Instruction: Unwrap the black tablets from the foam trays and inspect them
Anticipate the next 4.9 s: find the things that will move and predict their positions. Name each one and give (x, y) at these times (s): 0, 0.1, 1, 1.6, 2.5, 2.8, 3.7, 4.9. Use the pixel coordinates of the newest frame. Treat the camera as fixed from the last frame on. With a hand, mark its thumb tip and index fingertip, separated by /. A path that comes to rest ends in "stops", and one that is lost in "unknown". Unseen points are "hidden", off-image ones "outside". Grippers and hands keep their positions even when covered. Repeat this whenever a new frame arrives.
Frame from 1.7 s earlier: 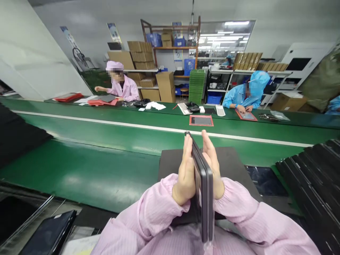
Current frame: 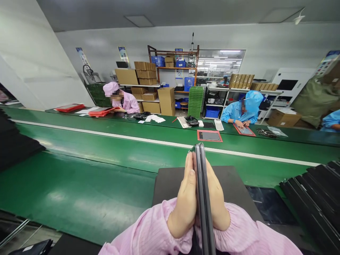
black tablet with grey back: (207, 198) (207, 197) (205, 198) (203, 195) (208, 198) (209, 196) (198, 195) (196, 190)
black tablet with grey back: (201, 198) (201, 197) (200, 198) (197, 195) (199, 198) (199, 196) (191, 195) hidden
left hand: (191, 165)/(190, 151) (191, 165)/(190, 152) (190, 164)/(189, 152) (187, 156)/(189, 146) (198, 152)/(197, 149) (198, 148)/(196, 146) (187, 142)/(196, 150) (184, 207)/(182, 193)
right hand: (202, 168)/(200, 150) (202, 167)/(198, 150) (200, 166)/(196, 150) (197, 156)/(191, 147) (206, 168)/(194, 153) (200, 169)/(196, 150) (197, 204)/(200, 196) (216, 167)/(227, 180)

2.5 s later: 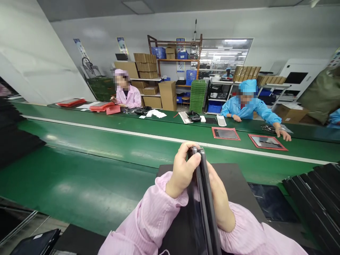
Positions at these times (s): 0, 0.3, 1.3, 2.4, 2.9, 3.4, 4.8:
black tablet with grey back: (210, 202) (211, 199) (199, 200) (197, 190) (201, 191) (205, 191) (241, 193)
black tablet with grey back: (200, 202) (201, 197) (189, 199) hidden hidden hidden (192, 180)
clear plastic film: hidden hidden hidden (197, 190) (147, 213) (205, 188) hidden
left hand: (199, 152)/(199, 148) (200, 147)/(198, 145) (188, 141)/(197, 149) (184, 207)/(183, 193) (184, 221)/(184, 204) (187, 222)/(187, 210) (183, 210)/(182, 199)
right hand: (208, 170)/(196, 152) (202, 171)/(198, 149) (198, 212)/(202, 199) (219, 167)/(230, 180) unknown

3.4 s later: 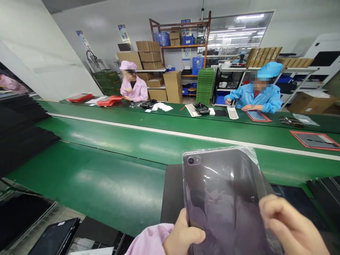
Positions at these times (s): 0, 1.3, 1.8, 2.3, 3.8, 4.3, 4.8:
black tablet with grey back: (226, 202) (278, 210) (278, 210) (278, 210) outside outside outside
black tablet with grey back: hidden (205, 187) (235, 207) (226, 199) (223, 194) (315, 214) (303, 208)
black foam tray: (175, 195) (175, 195) (175, 195) (175, 195) (270, 233) outside (319, 238)
clear plastic film: hidden (207, 188) (153, 227) (225, 201) hidden hidden hidden
left hand: (205, 238)/(204, 222) (200, 223)/(197, 208) (205, 254)/(206, 225) (204, 237)/(205, 212) unknown
right hand: (265, 216)/(262, 220) (227, 200)/(228, 216) unknown

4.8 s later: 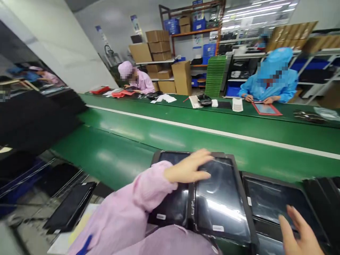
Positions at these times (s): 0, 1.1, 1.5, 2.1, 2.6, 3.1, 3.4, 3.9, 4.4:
clear plastic film with label: (173, 195) (173, 195) (148, 164) (176, 193) (166, 197) (171, 176) stops
clear plastic film with label: (219, 198) (219, 198) (219, 198) (219, 198) (219, 198) (219, 198) (219, 198) (219, 198) (216, 222)
left hand: (209, 176)/(215, 162) (147, 210)/(149, 216) (129, 173)/(126, 180) (142, 216)/(146, 214) (155, 195)/(160, 192) (215, 239)/(210, 225) (220, 239)/(215, 229) (198, 194)/(203, 188) (190, 201)/(198, 202)

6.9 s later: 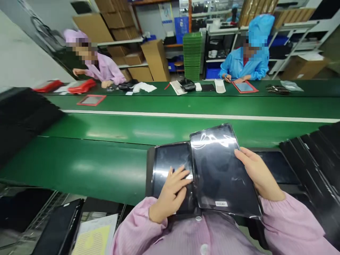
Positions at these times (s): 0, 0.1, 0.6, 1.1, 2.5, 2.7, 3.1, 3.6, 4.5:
black tablet with grey back: (173, 174) (169, 180) (170, 166) (171, 148) (169, 152) (208, 185) (189, 188) (187, 187) (188, 192)
black tablet with grey back: (223, 171) (207, 173) (171, 184) (162, 186) (172, 174) (191, 194) (177, 193) (172, 189) (171, 190)
clear plastic film with label: (173, 174) (169, 180) hidden hidden hidden hidden hidden hidden hidden
clear plastic film with label: (223, 171) (208, 172) (173, 183) (168, 179) (172, 173) (191, 191) hidden hidden hidden
left hand: (184, 189)/(194, 184) (168, 181)/(172, 175) (150, 188)/(154, 174) (143, 187)/(147, 175) (145, 168)/(150, 165) (171, 143)/(173, 143) (173, 143)/(175, 135) (172, 145)/(172, 138) (175, 150)/(173, 136)
right hand: (228, 150)/(228, 154) (216, 152)/(217, 154) (185, 163)/(189, 168) (186, 188)/(189, 174) (193, 191)/(191, 173) (191, 188)/(183, 157) (177, 151)/(180, 150) (174, 146)/(174, 139) (175, 151)/(176, 138)

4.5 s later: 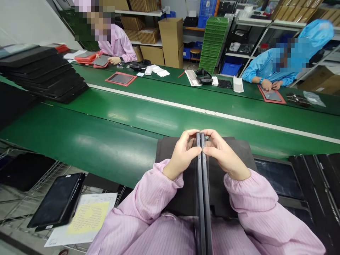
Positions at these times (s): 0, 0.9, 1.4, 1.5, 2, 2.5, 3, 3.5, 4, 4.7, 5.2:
black tablet with grey back: (206, 193) (207, 206) (228, 214) (225, 197) (221, 150) (220, 148) (222, 192) (220, 199) (217, 189) (214, 177) (203, 167)
black tablet with grey back: (200, 193) (200, 205) (218, 212) (217, 195) (213, 149) (211, 149) (213, 190) (211, 197) (206, 171) hidden hidden
clear plastic film: hidden hidden hidden hidden hidden hidden hidden hidden hidden (214, 177) (178, 178)
left hand: (202, 148)/(199, 133) (198, 210)/(204, 177) (211, 145)/(220, 119) (211, 129)/(216, 111) (205, 101)/(212, 94) (200, 148)/(200, 124) (209, 148)/(207, 123) (203, 129)/(207, 117) (206, 126)/(208, 128) (198, 200)/(197, 176) (188, 191)/(185, 178)
right hand: (201, 150)/(201, 135) (207, 196)/(202, 179) (221, 143)/(216, 124) (221, 131)/(214, 115) (216, 105)/(204, 99) (219, 145)/(229, 124) (232, 149)/(222, 123) (222, 133)/(212, 118) (213, 161)/(192, 159) (247, 149)/(237, 146) (188, 200)/(190, 203)

